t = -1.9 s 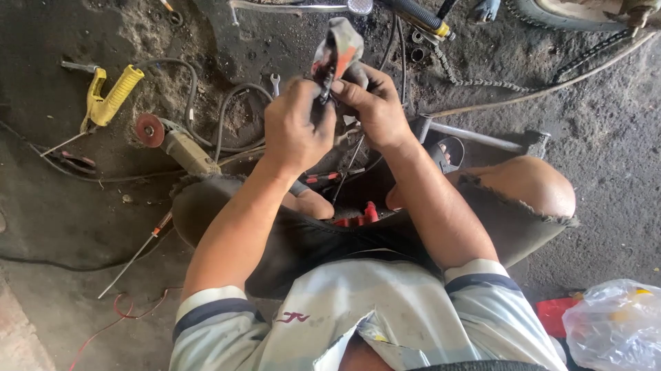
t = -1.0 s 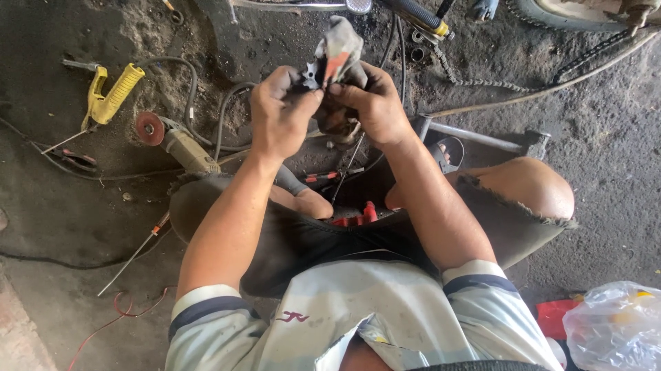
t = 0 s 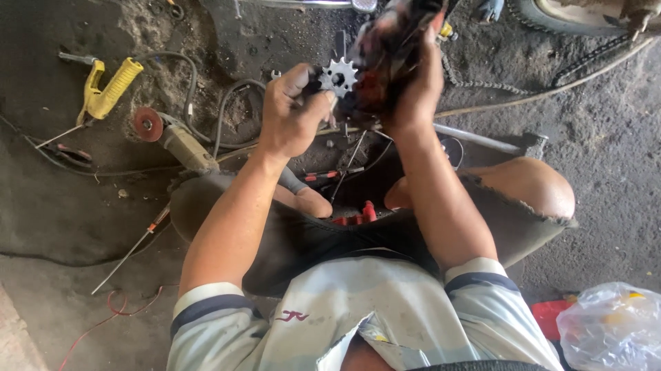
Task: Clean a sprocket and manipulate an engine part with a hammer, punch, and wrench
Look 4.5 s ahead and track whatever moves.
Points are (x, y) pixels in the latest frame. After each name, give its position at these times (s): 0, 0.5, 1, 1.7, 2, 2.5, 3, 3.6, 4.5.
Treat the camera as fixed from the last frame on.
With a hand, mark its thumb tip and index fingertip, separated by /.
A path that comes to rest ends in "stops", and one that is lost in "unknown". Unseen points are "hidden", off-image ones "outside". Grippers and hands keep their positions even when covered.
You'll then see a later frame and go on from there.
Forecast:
small steel sprocket: (339, 77) (323, 78) (345, 94) (347, 83) (338, 72) (331, 72) (335, 69) (339, 85) (321, 61)
dirty gray and orange rag: (390, 57) (383, 58) (389, 63) (373, 64) (383, 62) (364, 73) (364, 75) (364, 73) (362, 67)
left hand: (330, 96)/(331, 103) (320, 93)/(320, 92) (334, 108)/(340, 107) (332, 92)/(332, 87) (325, 84)/(322, 72) (314, 78)/(310, 71) (327, 83)/(318, 69) (327, 97)/(333, 67) (308, 74)/(308, 89)
right hand: (430, 34)/(397, 15) (388, 73)/(381, 69) (409, 36)/(391, 42) (375, 64)/(367, 69) (378, 65)/(370, 71) (360, 82)/(355, 66) (342, 96)/(343, 86) (361, 88)/(356, 81) (350, 79)/(349, 76)

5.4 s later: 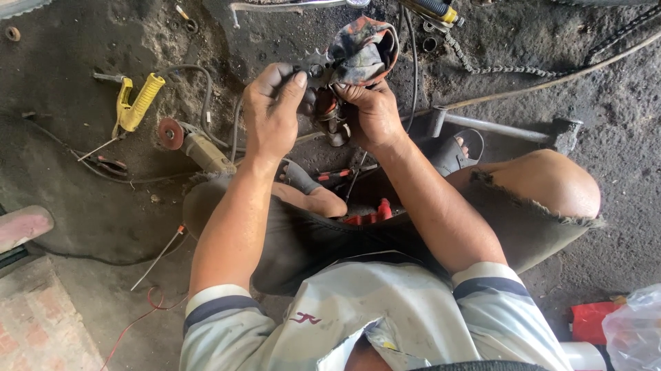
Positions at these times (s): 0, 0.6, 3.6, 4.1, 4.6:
small steel sprocket: (316, 72) (320, 97) hidden hidden hidden
dirty gray and orange rag: (358, 62) (340, 70) (361, 141) (450, 138) (560, 134)
left hand: (302, 77)/(308, 88) (325, 108)/(311, 78) (214, 151)/(198, 137) (213, 148)/(184, 148) (276, 140)/(283, 127)
right hand: (336, 83)/(335, 72) (322, 81)/(318, 90) (290, 116)/(301, 91) unknown

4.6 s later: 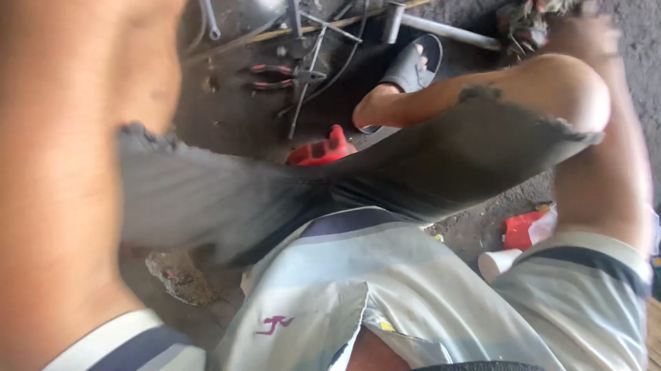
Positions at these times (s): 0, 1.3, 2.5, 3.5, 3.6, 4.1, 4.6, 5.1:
dirty gray and orange rag: (529, 26) hidden outside stops
claw hammer with black handle: hidden (130, 155) outside outside outside outside outside outside
left hand: (188, 34)/(196, 16) (151, 155)/(124, 124) outside outside outside outside outside outside
right hand: (500, 55)/(504, 43) outside outside outside outside outside outside outside

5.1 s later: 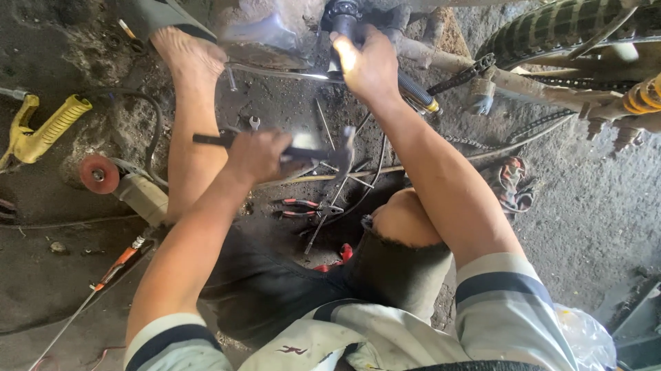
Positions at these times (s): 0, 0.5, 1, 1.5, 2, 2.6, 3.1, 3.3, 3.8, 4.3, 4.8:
claw hammer with black handle: (292, 150) (312, 138) (301, 121) (317, 136) (303, 125) (309, 121) (293, 157) (298, 150) (299, 123) (302, 129) (252, 207)
dark cylindrical socket punch: (340, 54) (341, 54) (339, 55) (339, 53) (340, 54) (337, 60) (328, 60) (330, 61) (336, 61) (331, 54) (355, 67)
left hand: (306, 160)/(281, 152) (321, 133)/(299, 133) (314, 127)/(287, 119) (317, 132)/(305, 130) (315, 130)/(292, 124) (321, 130)/(296, 124) (300, 165)/(282, 156) (304, 133)/(282, 133) (300, 112)/(298, 112) (309, 122)/(296, 135) (275, 191)/(265, 185)
right hand: (334, 37)/(345, 30) (334, 38)/(343, 38) (333, 35)/(344, 34) (337, 32)/(345, 35) (339, 27)/(339, 35) (334, 34)/(342, 36) (332, 32)/(336, 40) (333, 31)/(340, 40) (337, 29)/(341, 29) (332, 42)/(334, 40) (348, 88)/(356, 14)

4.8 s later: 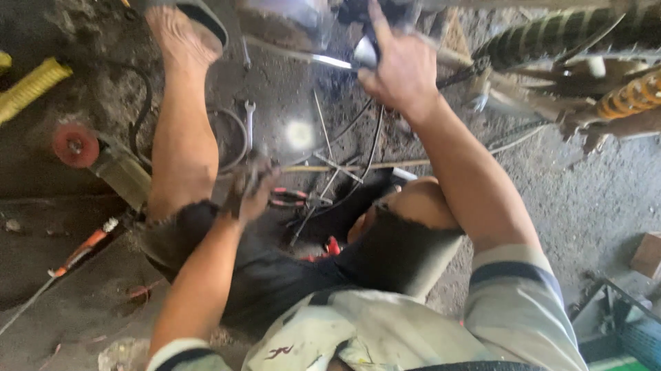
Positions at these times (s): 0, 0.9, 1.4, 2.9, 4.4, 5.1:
claw hammer with black handle: (251, 183) (265, 144) (299, 148) (292, 133) (261, 173) (305, 134)
dark cylindrical socket punch: (367, 52) (364, 49) (345, 95) (367, 57) (362, 48) (355, 43)
left hand: (277, 168)/(266, 162) (289, 152)/(285, 153) (288, 131)/(276, 126) (266, 148)/(264, 138) (280, 173)/(267, 173) (303, 152)/(297, 138)
right hand: (357, 72)/outside (358, 62)/outside (340, 100)/(349, 87) (354, 77)/(378, 55) (341, 51)/(348, 59) (350, 18)/(346, 38)

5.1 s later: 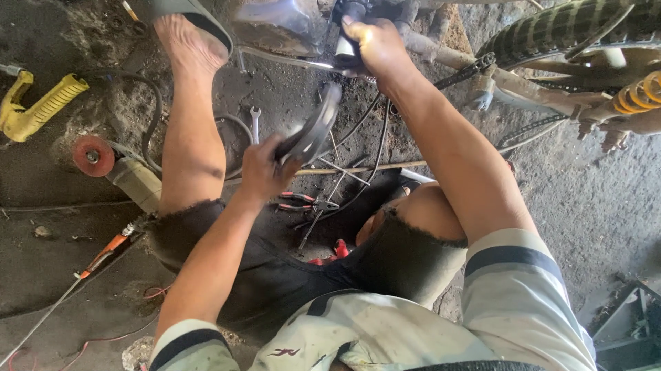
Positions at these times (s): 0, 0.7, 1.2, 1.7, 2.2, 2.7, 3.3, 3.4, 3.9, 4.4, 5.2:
claw hammer with black handle: (303, 139) (313, 103) (316, 112) (295, 216) (310, 191) (310, 184) (321, 109) (314, 143) (289, 153) (287, 181) (304, 157)
dark cylindrical socket punch: (348, 46) (348, 41) (348, 52) (343, 60) (351, 54) (349, 49) (348, 44) (348, 39) (355, 40) (357, 53) (350, 45)
left hand: (302, 158)/(296, 143) (311, 103)/(305, 115) (312, 105)/(301, 116) (309, 190)/(293, 202) (312, 178)/(297, 179) (315, 161)/(302, 173) (315, 110)/(310, 118) (325, 113)/(311, 116) (291, 134)/(294, 141) (304, 174)/(299, 179) (303, 156)/(296, 167)
right hand: (342, 21)/(339, 41) (345, 19)/(339, 38) (345, 21)/(344, 43) (333, 77)/(359, 52) (346, 70)/(349, 58) (350, 16)/(367, 23) (346, 12)/(343, 31) (346, 14)/(341, 31) (346, 33)/(352, 47) (352, 63)/(376, 46) (351, 12)/(354, 20)

